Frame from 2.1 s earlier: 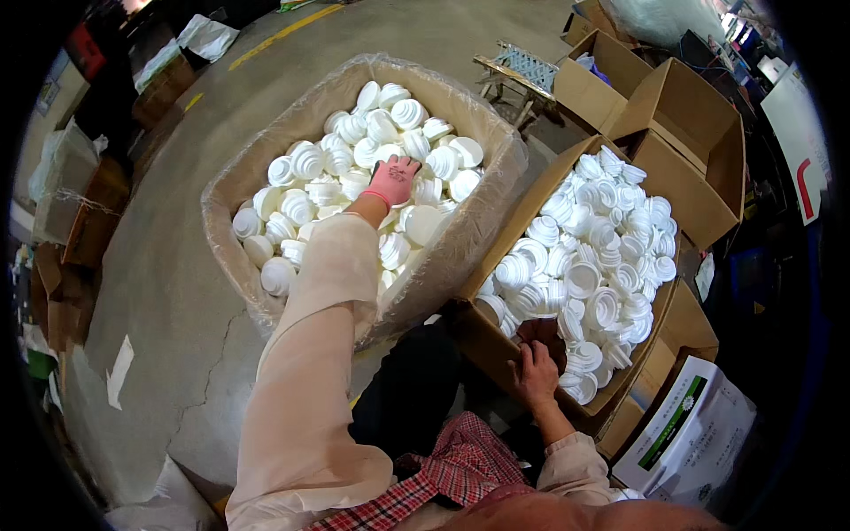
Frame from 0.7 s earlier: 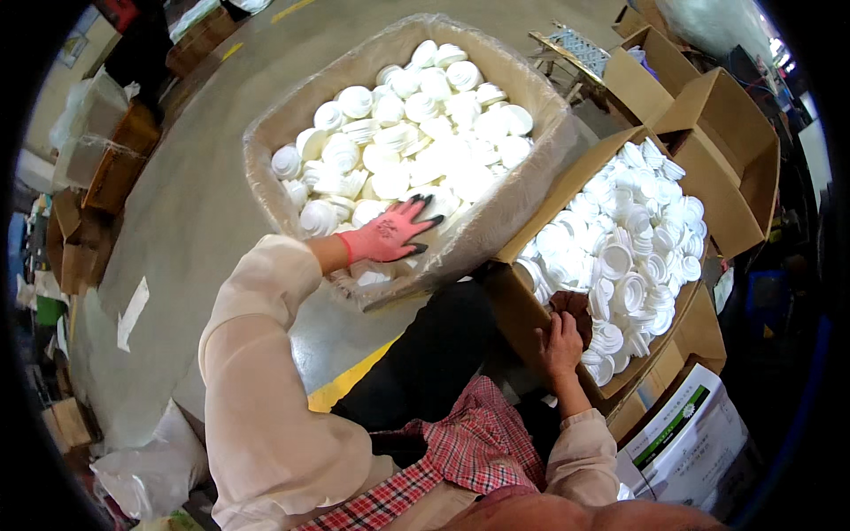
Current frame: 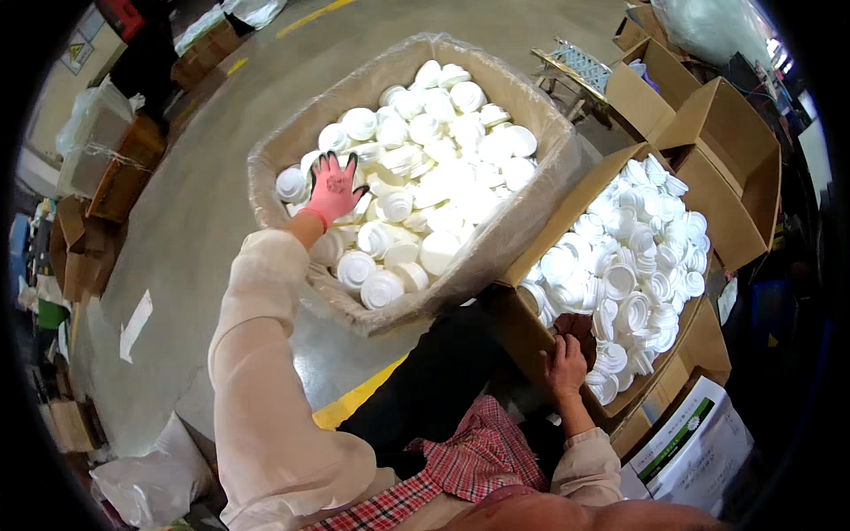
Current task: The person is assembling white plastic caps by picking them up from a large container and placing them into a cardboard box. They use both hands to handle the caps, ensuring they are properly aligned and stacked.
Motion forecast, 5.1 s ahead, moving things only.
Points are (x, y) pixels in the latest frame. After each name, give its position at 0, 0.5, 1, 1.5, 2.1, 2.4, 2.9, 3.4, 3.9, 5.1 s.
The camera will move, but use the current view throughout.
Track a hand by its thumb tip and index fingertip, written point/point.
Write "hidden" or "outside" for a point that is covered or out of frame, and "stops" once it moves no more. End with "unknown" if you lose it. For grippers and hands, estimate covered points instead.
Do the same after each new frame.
flat white plastic lid: hidden hidden hidden hidden hidden (638, 458) (638, 458) (625, 455) (620, 430) (648, 365)
flat white plastic lid: hidden hidden hidden hidden hidden (668, 406) (668, 406) (668, 406) (668, 406) (644, 332)
thin white plastic sprue: hidden hidden hidden hidden hidden hidden hidden (615, 452) (619, 417) (615, 358)
left hand: (364, 190)/(350, 156) (364, 131)/(349, 112) (368, 155)/(353, 126) (381, 274)/(380, 237) (545, 323)/(536, 296) (603, 349)/(595, 335) (587, 360)/(598, 344) (569, 382)/(589, 368) (575, 370)/(588, 359) (625, 317)/(625, 326)
right hand: (546, 353)/(561, 337) (544, 357)/(559, 340) (550, 349)/(563, 334) (555, 344)/(566, 327) (569, 359)/(575, 345) (598, 413)/(609, 404) (649, 447)/(651, 449) (621, 460)/(632, 462) (627, 432)/(629, 433) (653, 343)/(658, 337)

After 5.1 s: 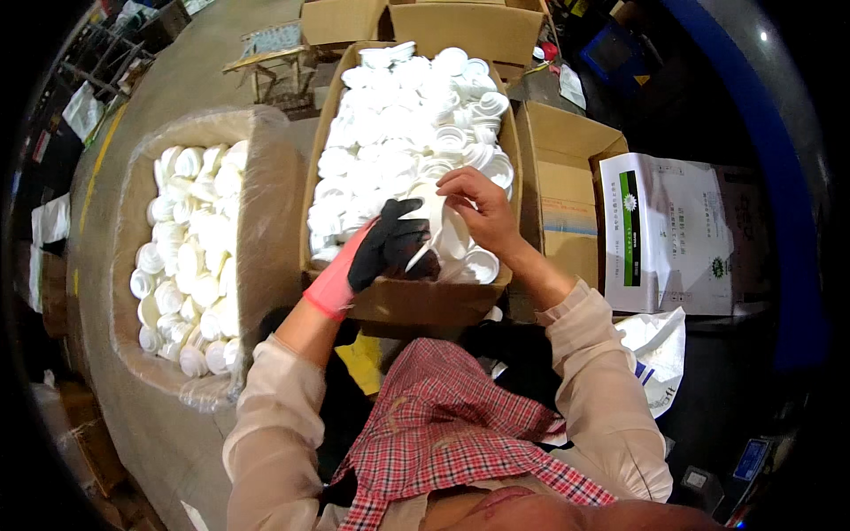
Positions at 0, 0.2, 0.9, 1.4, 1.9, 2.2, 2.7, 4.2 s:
brown cloth: (420, 264) (420, 264) (420, 264) (420, 264) (389, 256) (386, 258) (379, 249) (380, 279)
flat white plastic lid: (449, 232) (400, 245) (375, 223) (358, 208) (336, 209) (334, 209) (364, 222) (385, 219)
thin white plastic sprue: (421, 252) (380, 264) (464, 329) hidden hidden hidden hidden hidden
left hand: (394, 212)/(415, 214) (386, 214)/(404, 203) (434, 255)/(442, 226) (310, 181)/(362, 170) (308, 196)/(352, 173) (360, 212)/(348, 181) (362, 213)/(369, 185) (357, 190)/(403, 189)
right hand: (451, 203)/(446, 195) (412, 217)/(415, 201) (482, 310)/(477, 302) (570, 299)/(573, 287) (413, 266)/(413, 250) (409, 236)/(408, 226) (389, 264)/(381, 244) (447, 243)/(444, 218)

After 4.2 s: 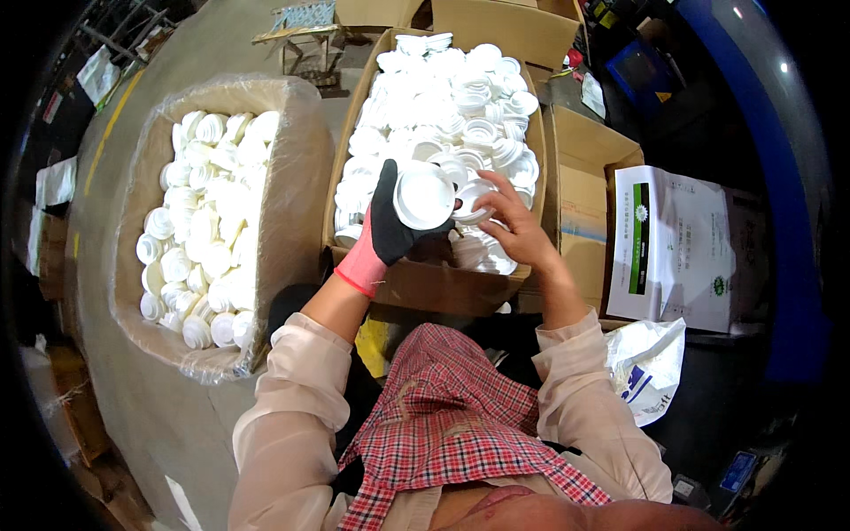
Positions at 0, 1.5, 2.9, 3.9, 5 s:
flat white plastic lid: (424, 196) (435, 197) (437, 198) (320, 163) hidden
ribbed white plastic cap: (474, 200) (454, 198) (442, 194) (319, 157) hidden
left hand: (396, 166)/(439, 170) (424, 184)/(449, 161) (422, 175)/(444, 176) (291, 177)/(318, 152) (378, 164)/(421, 159)
right hand: (477, 227)/(476, 203) (446, 232)/(471, 180) (442, 239)/(466, 167) (469, 201)/(475, 172) (451, 176)/(438, 177)

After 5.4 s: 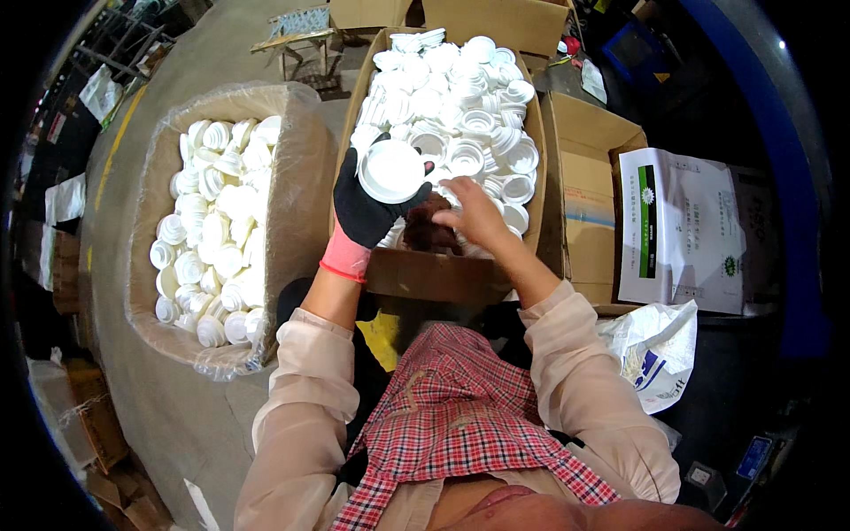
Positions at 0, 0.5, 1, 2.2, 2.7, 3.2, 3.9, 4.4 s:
brown cloth: (430, 227) (412, 188) (407, 187) (419, 233) stops
flat white plastic lid: (392, 171) (368, 177) hidden (383, 175) (410, 183) (410, 184) (446, 189) (419, 179)
ribbed white plastic cap: hidden hidden hidden (475, 169) (426, 183) (425, 184) (448, 185) (420, 175)
left hand: (364, 160)/(400, 141) (387, 182)/(371, 151) (405, 193)/(411, 166) (411, 189)/(383, 150) (418, 185)/(418, 151) (411, 181)/(419, 152) (455, 210)/(437, 168) (394, 166)/(419, 163)
right hand: (439, 214)/(442, 188) (432, 192)/(431, 168) (434, 198)/(425, 172) (463, 186)/(477, 156) (429, 215)/(436, 160) (432, 220)/(433, 166) (479, 155)/(463, 169) (434, 216)/(444, 149)

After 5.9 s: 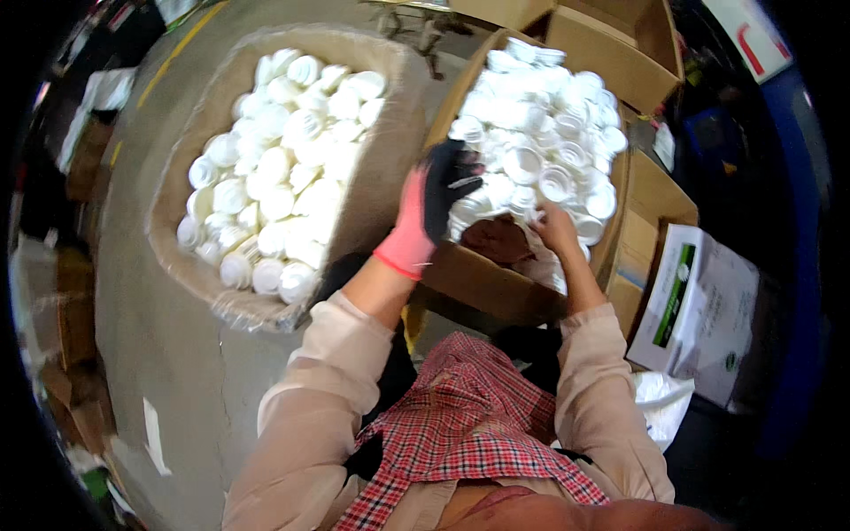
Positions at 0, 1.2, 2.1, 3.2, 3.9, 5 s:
ribbed white cap with lid: hidden (316, 95) (507, 186) (354, 163) hidden hidden
left hand: (443, 151)/(462, 146) (330, 85)/(307, 85) (494, 162)/(510, 158) (324, 162)/(345, 141) (453, 221)/(468, 218) (539, 250)/(540, 236)
right hand: (531, 223)/(537, 211) (538, 246)/(539, 232) (506, 254)/(559, 176) (522, 247)/(536, 210) (608, 335)/(612, 326) (576, 354)/(580, 347)

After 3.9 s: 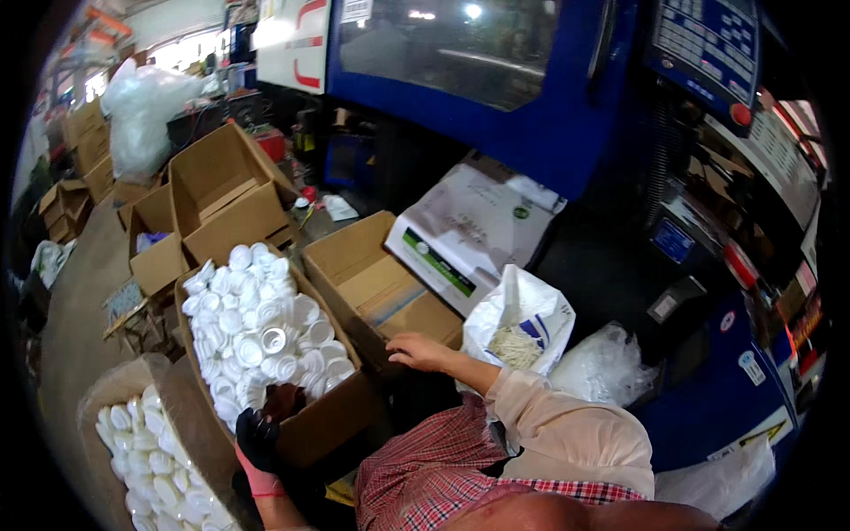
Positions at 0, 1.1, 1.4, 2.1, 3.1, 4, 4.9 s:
left hand: (241, 422)/(248, 412) (278, 385)/(278, 378) (308, 281)/(309, 278) (387, 185)/(386, 188) (388, 186)/(384, 189) (262, 393)/(267, 383) (385, 502)/(387, 497)
right hand: (391, 358)/(389, 351) (404, 387)/(402, 381) (578, 130)/(582, 96) (682, 11)/outside (573, 160)/(575, 166) (457, 412)/(453, 410) (449, 367)/(448, 364)

